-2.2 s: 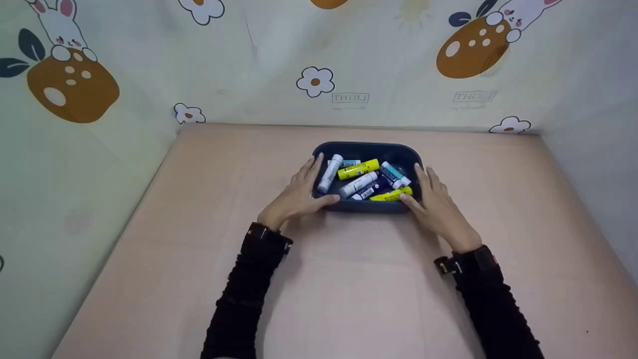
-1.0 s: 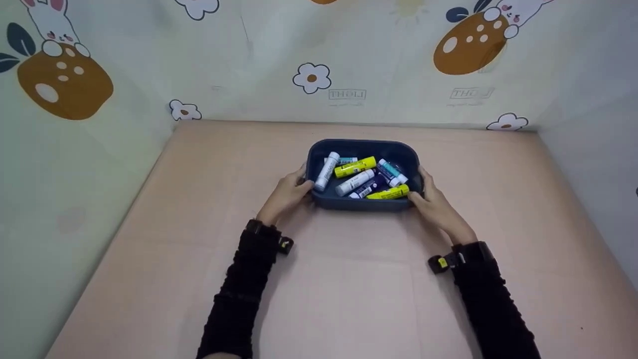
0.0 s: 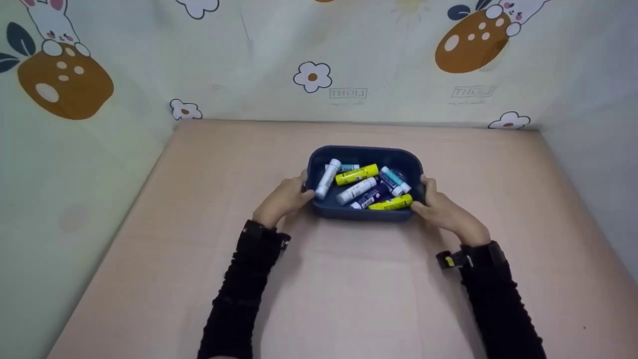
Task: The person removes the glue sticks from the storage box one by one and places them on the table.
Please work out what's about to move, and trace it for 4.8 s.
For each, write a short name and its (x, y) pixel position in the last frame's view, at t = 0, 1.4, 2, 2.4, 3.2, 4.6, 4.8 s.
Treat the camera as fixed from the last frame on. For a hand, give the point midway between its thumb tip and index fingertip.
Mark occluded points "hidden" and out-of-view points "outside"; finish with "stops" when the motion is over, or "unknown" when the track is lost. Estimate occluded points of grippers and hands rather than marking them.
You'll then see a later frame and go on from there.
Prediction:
dark blue storage box: (365, 183) (367, 205) stops
yellow glue stick: (391, 203) (391, 203) (391, 203) (391, 203) (389, 232) (442, 198) (451, 206)
left hand: (307, 183) (304, 216) (302, 222) (306, 196) stops
right hand: (414, 193) (417, 218) (417, 219) (400, 221) (382, 235) (436, 195) (444, 203)

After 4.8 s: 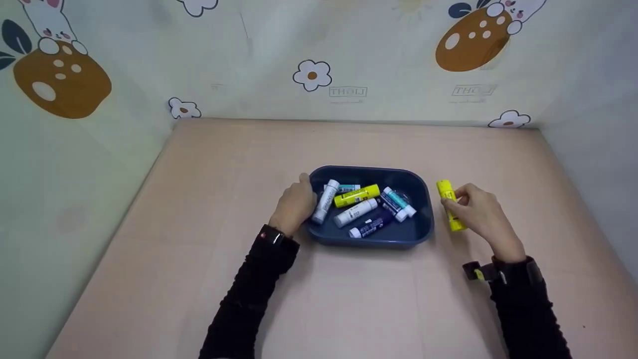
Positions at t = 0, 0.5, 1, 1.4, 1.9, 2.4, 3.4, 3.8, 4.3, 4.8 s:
yellow glue stick: (452, 205) (449, 216) (447, 217) (444, 217) (438, 214) stops
right hand: (444, 202) (444, 217) (442, 215) (442, 212) (440, 200) (419, 201) (381, 204) (380, 206) (379, 208) (390, 198)

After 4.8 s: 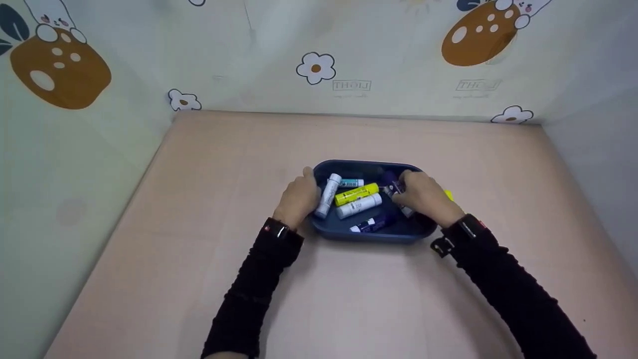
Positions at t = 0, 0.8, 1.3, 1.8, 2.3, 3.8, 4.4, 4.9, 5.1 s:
dark purple glue stick: (398, 193) (437, 184) (458, 195) (470, 206) (466, 212) stops
right hand: (394, 193) (432, 184) (451, 193) (462, 204) (461, 211) (356, 208) stops

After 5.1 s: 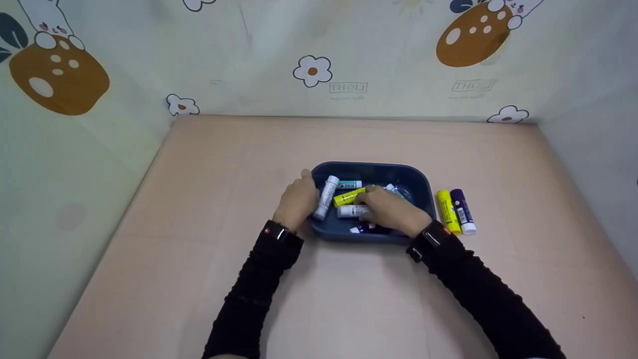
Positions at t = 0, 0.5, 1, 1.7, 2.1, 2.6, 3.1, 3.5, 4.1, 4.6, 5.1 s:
white glue stick: (358, 211) (362, 205) (380, 196) (416, 189) (449, 187) (477, 202) (473, 210) stops
right hand: (353, 214) (357, 209) (374, 201) (412, 194) (444, 192) (469, 203) (471, 210) (471, 215) (448, 186) (405, 189) (400, 205)

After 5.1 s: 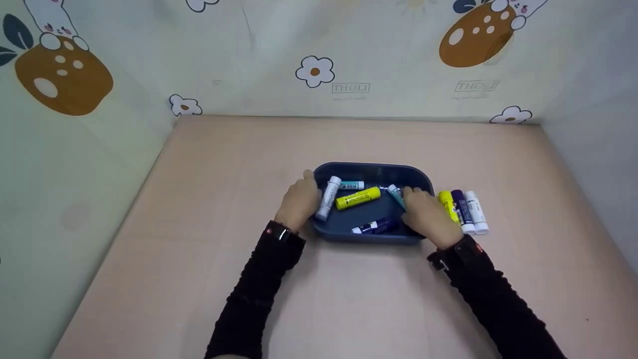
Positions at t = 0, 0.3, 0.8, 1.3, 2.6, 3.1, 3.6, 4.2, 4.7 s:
teal and white glue stick: (400, 197) (398, 197) (395, 196) (398, 191) (475, 182) (486, 206) stops
right hand: (403, 206) (400, 205) (399, 204) (398, 194) (475, 169) (481, 192) (482, 192) (450, 186) (419, 186)

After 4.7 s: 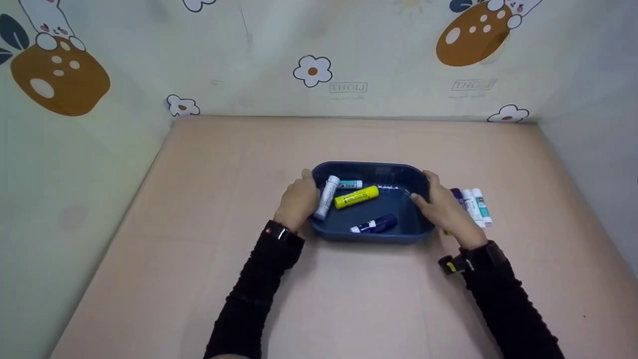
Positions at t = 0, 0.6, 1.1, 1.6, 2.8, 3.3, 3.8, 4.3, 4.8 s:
dark purple glue stick: (374, 224) (374, 224) (374, 224) (376, 224) (369, 214) (339, 184) (286, 184) (258, 201) (258, 203)
left hand: (308, 188) (306, 181) (348, 191) (371, 219) (361, 217) (333, 190) (281, 192) (250, 210) (252, 215)

